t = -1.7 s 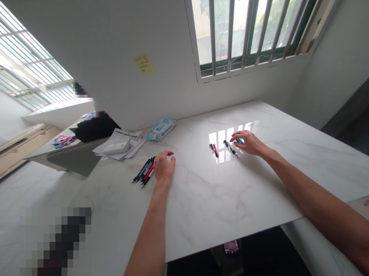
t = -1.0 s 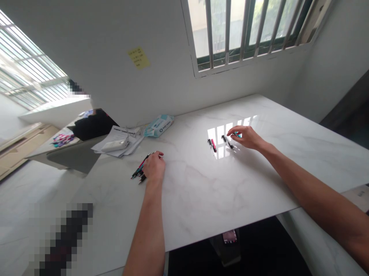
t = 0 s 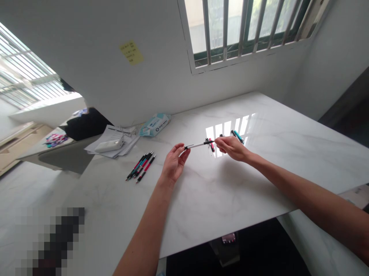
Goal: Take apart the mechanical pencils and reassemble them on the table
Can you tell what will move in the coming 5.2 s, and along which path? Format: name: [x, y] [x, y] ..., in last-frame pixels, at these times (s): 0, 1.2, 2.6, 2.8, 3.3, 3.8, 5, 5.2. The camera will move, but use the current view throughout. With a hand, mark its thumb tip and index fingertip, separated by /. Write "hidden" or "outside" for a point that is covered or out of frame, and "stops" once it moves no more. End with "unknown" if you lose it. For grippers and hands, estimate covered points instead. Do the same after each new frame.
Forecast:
silver and black mechanical pencil: [197, 146] [202, 149] [202, 154] [202, 154] [202, 155] [201, 154] [191, 156] [192, 153]
black pencil grip section: [206, 143] [213, 144] [209, 149] [209, 149] [208, 149] [207, 147] [199, 146] [197, 146]
left hand: [185, 147]/[183, 145] [195, 147]/[195, 151] [203, 153]/[202, 158] [203, 153]/[204, 155] [202, 153]/[204, 157] [203, 152]/[205, 157] [198, 151]/[197, 161] [197, 150]/[194, 162]
right hand: [215, 140]/[224, 150] [216, 139]/[227, 146] [213, 145]/[217, 152] [213, 143]/[220, 152] [213, 145]/[216, 147] [215, 142]/[215, 142] [221, 152]/[228, 151] [197, 151]/[213, 150]

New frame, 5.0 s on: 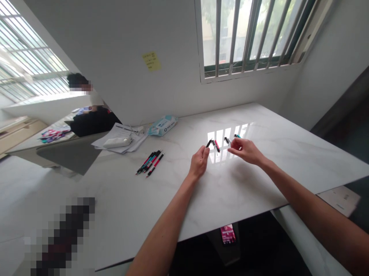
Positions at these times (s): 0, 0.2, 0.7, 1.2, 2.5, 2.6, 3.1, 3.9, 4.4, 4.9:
black pencil grip section: [209, 143] [208, 143] [210, 147] hidden [209, 141] [209, 141] [207, 140] [208, 141] [208, 141] [217, 130]
left hand: [208, 148]/[206, 157] [207, 147]/[203, 158] [211, 150]/[206, 160] [211, 149]/[210, 159] [217, 151]/[208, 157] [212, 147]/[208, 156] [206, 143]/[208, 154] [206, 143]/[208, 155] [205, 144]/[207, 157] [208, 145]/[209, 159]
right hand: [228, 150]/[233, 150] [208, 146]/[221, 147] [208, 143]/[219, 150] [208, 145]/[210, 147] [209, 146]/[206, 140] [210, 145]/[206, 139] [208, 145]/[206, 139] [208, 146]/[205, 138] [208, 145]/[206, 134] [216, 135]/[217, 123]

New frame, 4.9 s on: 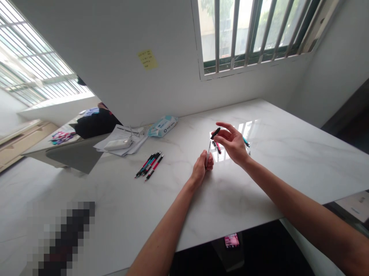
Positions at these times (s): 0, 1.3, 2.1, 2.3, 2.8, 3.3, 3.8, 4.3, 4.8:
silver and black mechanical pencil: [207, 159] [207, 160] [210, 159] [205, 156] [203, 156] [202, 155] [225, 159] [239, 152] [246, 154]
black pencil grip section: [216, 133] [253, 153] stops
thin inner lead tube: [209, 146] [208, 146] [216, 145] [238, 129] [218, 155] [257, 145] [261, 158] hidden hidden
left hand: [207, 149]/[209, 162] [208, 148]/[208, 162] [212, 151]/[211, 162] [218, 154]/[212, 160] [218, 155]/[216, 153] [215, 154]/[214, 156] [233, 161]/[233, 164] [243, 154]/[244, 153] [245, 156]/[247, 152]
right hand: [215, 138]/[216, 125] [253, 154]/[250, 148] [215, 147]/[213, 147] [229, 136]/[226, 135] [216, 160]/[214, 161] [254, 145]/[253, 138] [259, 151]/[255, 150] stops

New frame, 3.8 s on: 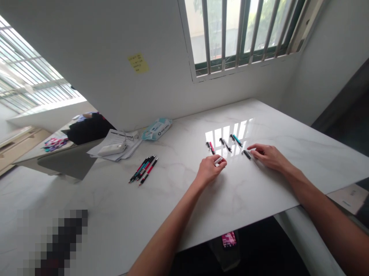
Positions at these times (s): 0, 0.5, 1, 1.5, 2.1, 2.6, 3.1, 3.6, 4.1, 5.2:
silver and black mechanical pencil: [218, 161] [232, 153] [239, 154] [241, 157] [243, 156] [239, 148] [242, 146] [256, 143] [258, 143] [254, 155]
left hand: [226, 163]/[226, 166] [237, 155]/[237, 154] [238, 157]/[241, 153] [242, 158]/[244, 156] [245, 156]/[248, 152] [243, 144]/[242, 136] [238, 141]/[236, 139] [249, 149]/[246, 149] [249, 152]/[243, 152] [240, 152]/[247, 150]
right hand: [251, 152]/[248, 151] [252, 151]/[247, 152] [252, 151]/[248, 152] [251, 154]/[250, 154] [252, 152]/[250, 153] [245, 153]/[248, 151] [247, 151]/[248, 147] [255, 143]/[252, 141] [256, 144]/[256, 142] [252, 150]/[254, 152]

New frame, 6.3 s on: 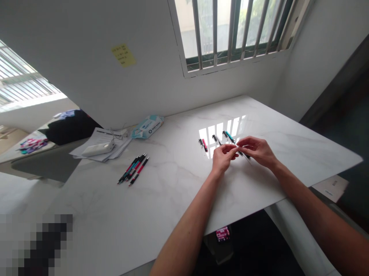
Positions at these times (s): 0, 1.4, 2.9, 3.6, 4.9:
red and black mechanical pencil: [139, 170] [139, 170] [141, 162] [189, 151] [191, 153]
left hand: [241, 147]/[237, 148] [229, 152]/[232, 146] [145, 165]/[144, 156] [193, 154]/[190, 143] [191, 152]/[194, 154]
right hand: [239, 149]/[239, 145] [241, 152]/[238, 151] [203, 141]/[198, 144] [191, 148]/[204, 155] [194, 150]/[192, 150]

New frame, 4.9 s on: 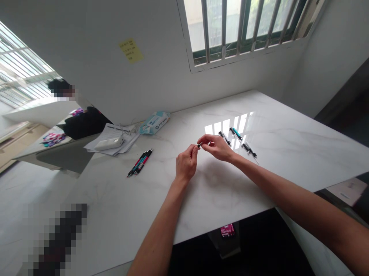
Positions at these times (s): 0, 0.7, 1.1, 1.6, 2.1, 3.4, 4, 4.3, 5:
left hand: [196, 147]/[200, 150] [197, 147]/[202, 155] [196, 146]/[200, 152] [197, 148]/[199, 152] [197, 146]/[200, 144] [204, 156]/[193, 159] [206, 157]/[196, 160] stops
right hand: [200, 145]/[198, 145] [199, 148]/[199, 147] [209, 140]/[209, 135] [231, 152]/[227, 153] [199, 146]/[212, 148] [194, 146]/[196, 149] [195, 151]/[192, 143] [195, 152]/[191, 142] [196, 150]/[192, 139]

